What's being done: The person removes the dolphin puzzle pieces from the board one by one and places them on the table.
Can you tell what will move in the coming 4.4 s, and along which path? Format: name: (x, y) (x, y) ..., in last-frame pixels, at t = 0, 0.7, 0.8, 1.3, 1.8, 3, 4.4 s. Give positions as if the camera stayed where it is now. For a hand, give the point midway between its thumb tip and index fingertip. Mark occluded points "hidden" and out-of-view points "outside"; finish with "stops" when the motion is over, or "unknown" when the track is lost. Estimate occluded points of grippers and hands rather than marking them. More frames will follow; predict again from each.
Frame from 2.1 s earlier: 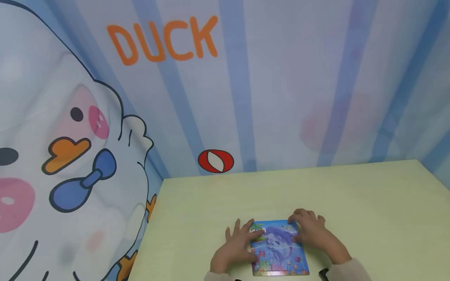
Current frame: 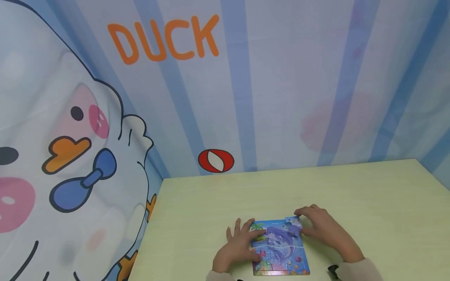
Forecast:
blue and purple corner puzzle piece: (294, 225) (312, 217) (315, 217) (326, 217) (338, 219) (348, 227) hidden
right hand: (291, 217) (309, 211) (312, 210) (322, 210) (332, 211) (342, 216) (303, 214)

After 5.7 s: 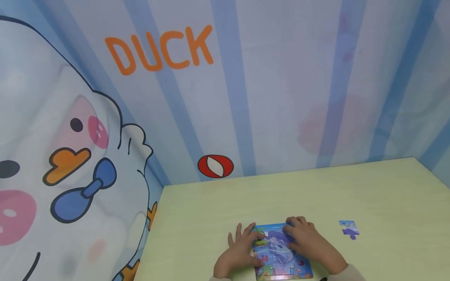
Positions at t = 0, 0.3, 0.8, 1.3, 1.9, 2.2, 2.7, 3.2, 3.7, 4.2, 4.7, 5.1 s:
purple dolphin-back edge puzzle piece: (276, 233) (276, 233) (277, 233) (277, 234) (279, 230) (283, 227) (296, 225) (310, 222) (323, 220) (330, 227) stops
right hand: (279, 233) (280, 231) (279, 226) (279, 227) (282, 224) (286, 222) (297, 220) (311, 217) (323, 215) (329, 219) stops

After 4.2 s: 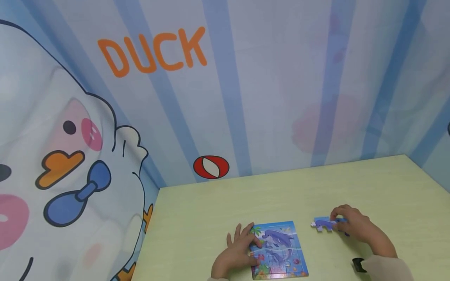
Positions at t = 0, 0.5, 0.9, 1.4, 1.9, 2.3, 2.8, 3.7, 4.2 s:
left hand: (257, 247) (257, 247) (257, 247) (259, 247) (259, 242) (257, 237) (256, 236) stops
right hand: (324, 216) (324, 218) (324, 218) (314, 210) (298, 214) (285, 219) (272, 228) (261, 237) (261, 237)

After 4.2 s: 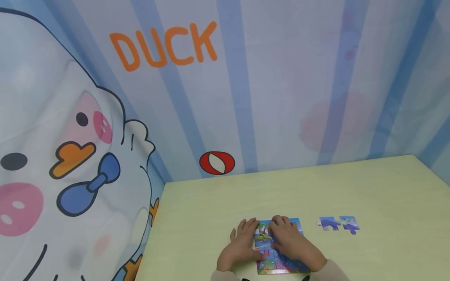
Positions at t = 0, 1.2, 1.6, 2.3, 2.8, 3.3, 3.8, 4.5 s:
palm tree corner puzzle piece: (264, 229) (273, 226) (281, 220) (299, 215) (308, 220) (308, 224) (307, 224) hidden
right hand: (266, 233) (276, 225) (282, 220) (299, 215) (307, 218) (308, 221) (306, 222) (292, 237)

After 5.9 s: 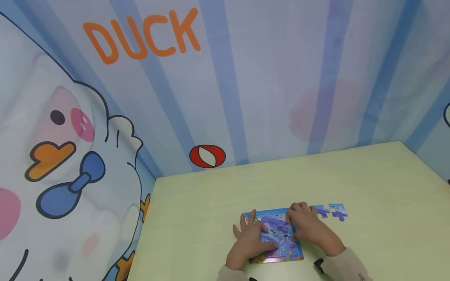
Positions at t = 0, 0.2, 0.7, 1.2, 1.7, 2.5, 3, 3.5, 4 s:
blue and lavender side puzzle piece: (288, 233) (288, 233) (287, 232) (286, 232) (287, 229) (300, 220) (313, 218) (325, 220) (340, 226)
left hand: (268, 232) (269, 231) (271, 230) (269, 227) (270, 232) (259, 235) (259, 230) stops
right hand: (285, 226) (285, 227) (283, 222) (282, 223) (281, 218) (297, 209) (308, 207) (320, 208) (335, 209)

